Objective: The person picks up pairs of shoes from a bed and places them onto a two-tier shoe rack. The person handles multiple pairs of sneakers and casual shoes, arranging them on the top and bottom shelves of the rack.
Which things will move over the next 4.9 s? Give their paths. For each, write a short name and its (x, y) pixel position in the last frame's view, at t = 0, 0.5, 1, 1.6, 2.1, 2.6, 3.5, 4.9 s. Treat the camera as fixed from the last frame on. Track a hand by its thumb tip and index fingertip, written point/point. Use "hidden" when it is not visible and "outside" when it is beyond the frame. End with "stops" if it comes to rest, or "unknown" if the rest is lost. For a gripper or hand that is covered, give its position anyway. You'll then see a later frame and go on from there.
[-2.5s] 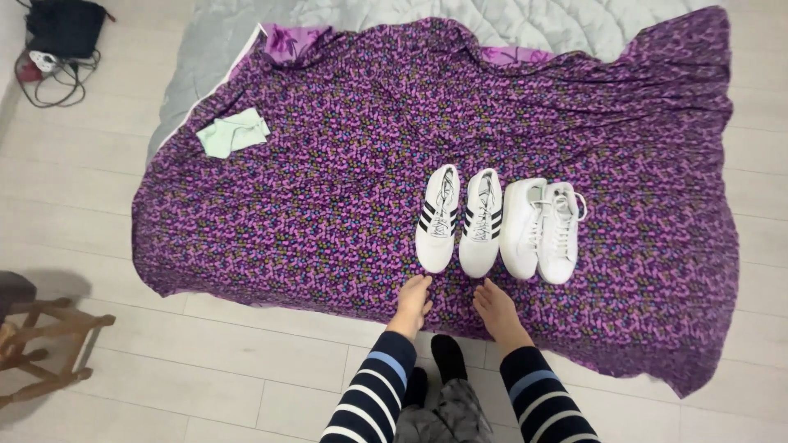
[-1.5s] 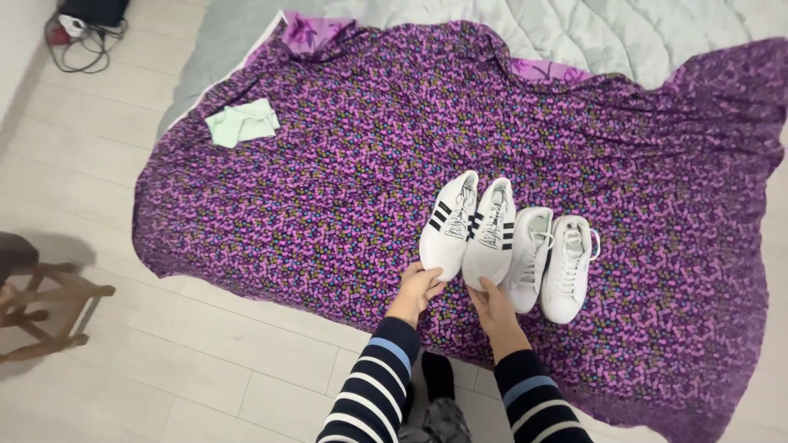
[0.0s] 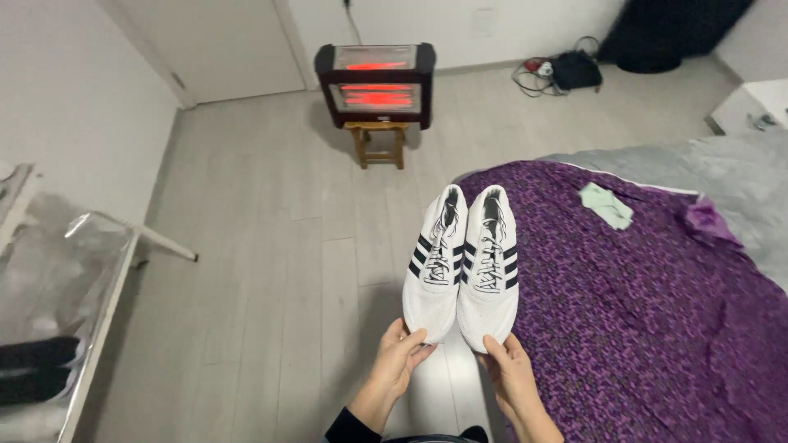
white sneaker with black stripes: (437, 262) (271, 280) (147, 313) (51, 295) (71, 294) (69, 305) hidden (40, 319)
white sneaker with black stripes: (489, 267) (328, 265) (212, 277) (119, 256) (81, 255) (64, 270) hidden (48, 291)
left hand: (424, 330)/(421, 321) (285, 348)/(284, 334) (192, 371)/(194, 361) (117, 331)/(126, 334) (128, 313)/(133, 322) (113, 311)/(123, 322) (84, 308)/(84, 319) (135, 271)/(123, 274)
right hand: (486, 337)/(487, 320) (345, 333)/(348, 313) (252, 333)/(256, 313) (181, 286)/(180, 282) (145, 268)/(150, 273) (116, 275)/(125, 280) (77, 290)/(82, 290) (144, 261)/(145, 246)

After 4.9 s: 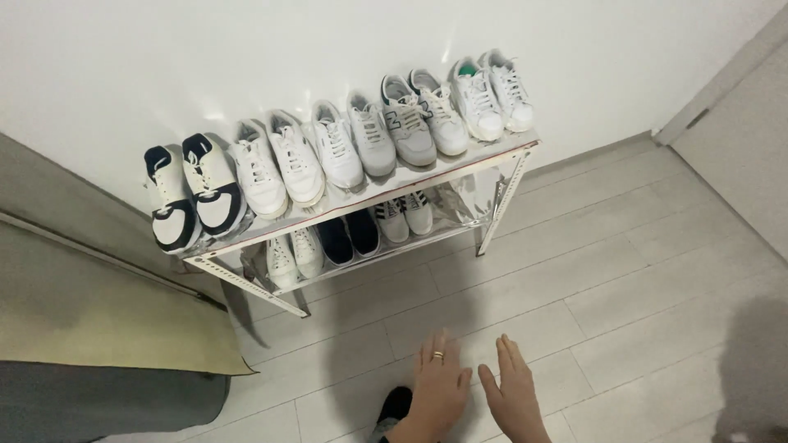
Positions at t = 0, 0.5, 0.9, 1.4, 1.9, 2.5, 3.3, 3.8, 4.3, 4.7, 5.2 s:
left hand: (467, 370)/(457, 342) (480, 435)/(483, 392) outside outside outside outside outside outside outside outside outside
right hand: (482, 367)/(498, 340) (498, 442)/(531, 414) outside outside outside outside outside outside outside outside outside

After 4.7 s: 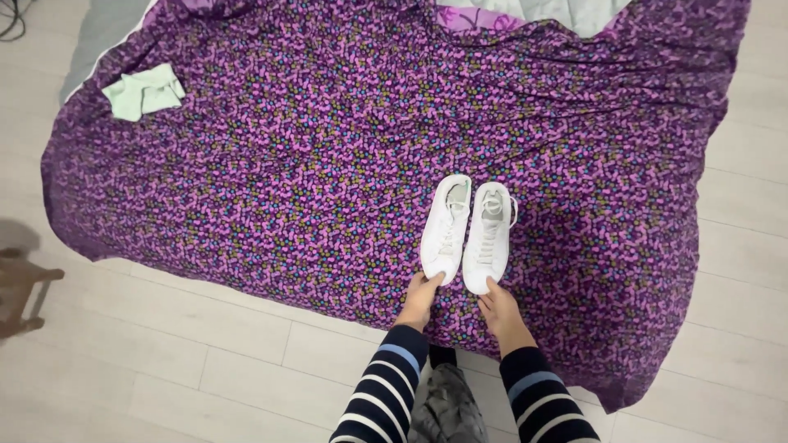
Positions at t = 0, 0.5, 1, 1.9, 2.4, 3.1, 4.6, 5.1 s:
plain white lace-up sneaker: (446, 229) (453, 222) (392, 283) outside outside outside outside outside
plain white lace-up sneaker: (488, 237) (495, 230) (447, 273) outside outside outside outside outside
left hand: (445, 272)/(430, 272) (456, 259)/(439, 259) (407, 320)/(402, 316) outside outside outside outside outside
right hand: (485, 274)/(491, 283) (490, 261)/(495, 268) (465, 311)/(462, 304) outside outside outside outside outside

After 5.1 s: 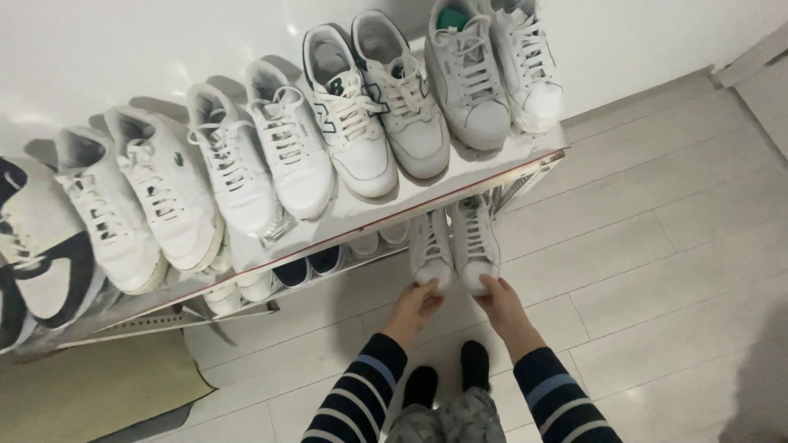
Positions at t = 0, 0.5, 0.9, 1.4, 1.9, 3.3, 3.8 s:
plain white lace-up sneaker: (431, 249) (444, 223) (439, 223) (432, 223) (426, 223) stops
plain white lace-up sneaker: (477, 244) (473, 216) (470, 216) (465, 215) stops
left hand: (440, 277)/(432, 281) (449, 212)/(438, 210) (439, 211)/(433, 215) (445, 223)/(439, 222) (454, 298)/(448, 273) outside outside
right hand: (474, 266)/(490, 271) (471, 206)/(480, 206) (468, 200)/(471, 202) (464, 205)/(470, 206) (481, 290)/(501, 272) outside outside

